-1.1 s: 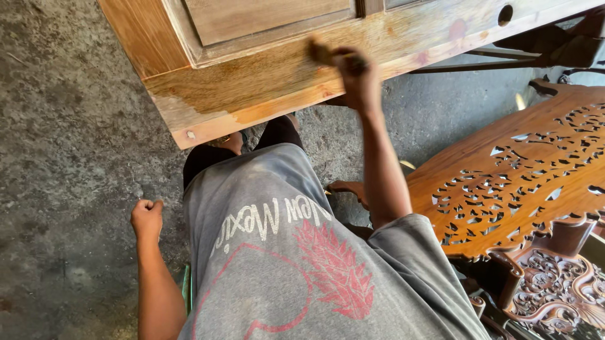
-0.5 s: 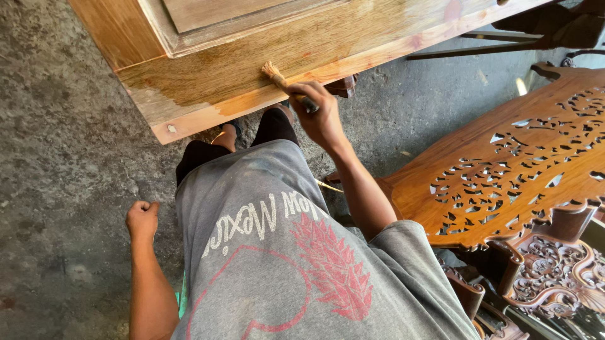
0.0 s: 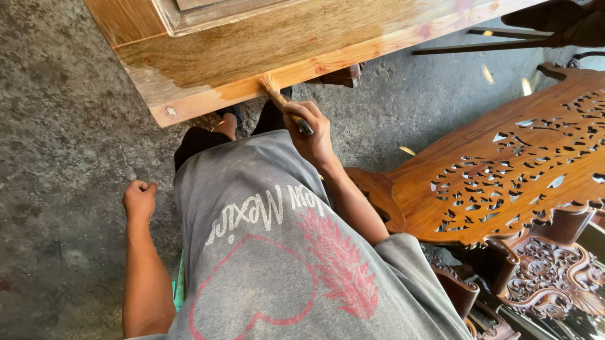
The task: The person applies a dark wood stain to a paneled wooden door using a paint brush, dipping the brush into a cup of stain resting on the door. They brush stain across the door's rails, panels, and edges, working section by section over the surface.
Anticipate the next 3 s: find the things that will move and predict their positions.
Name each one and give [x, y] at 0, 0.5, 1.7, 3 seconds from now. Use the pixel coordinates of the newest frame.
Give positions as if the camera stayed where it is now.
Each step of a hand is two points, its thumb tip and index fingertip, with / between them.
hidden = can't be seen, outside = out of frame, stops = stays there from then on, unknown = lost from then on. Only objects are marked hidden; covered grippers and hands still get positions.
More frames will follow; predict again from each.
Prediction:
wooden-handled paint brush: [285, 105] [275, 99] [177, 116] [199, 110]
left hand: [154, 181]/[148, 189] [159, 184]/[155, 192] [187, 208]/[185, 216] [159, 200]/[155, 208]
right hand: [302, 111]/[301, 103] [290, 103]/[286, 95] [178, 103]/[171, 103] [216, 122]/[201, 114]

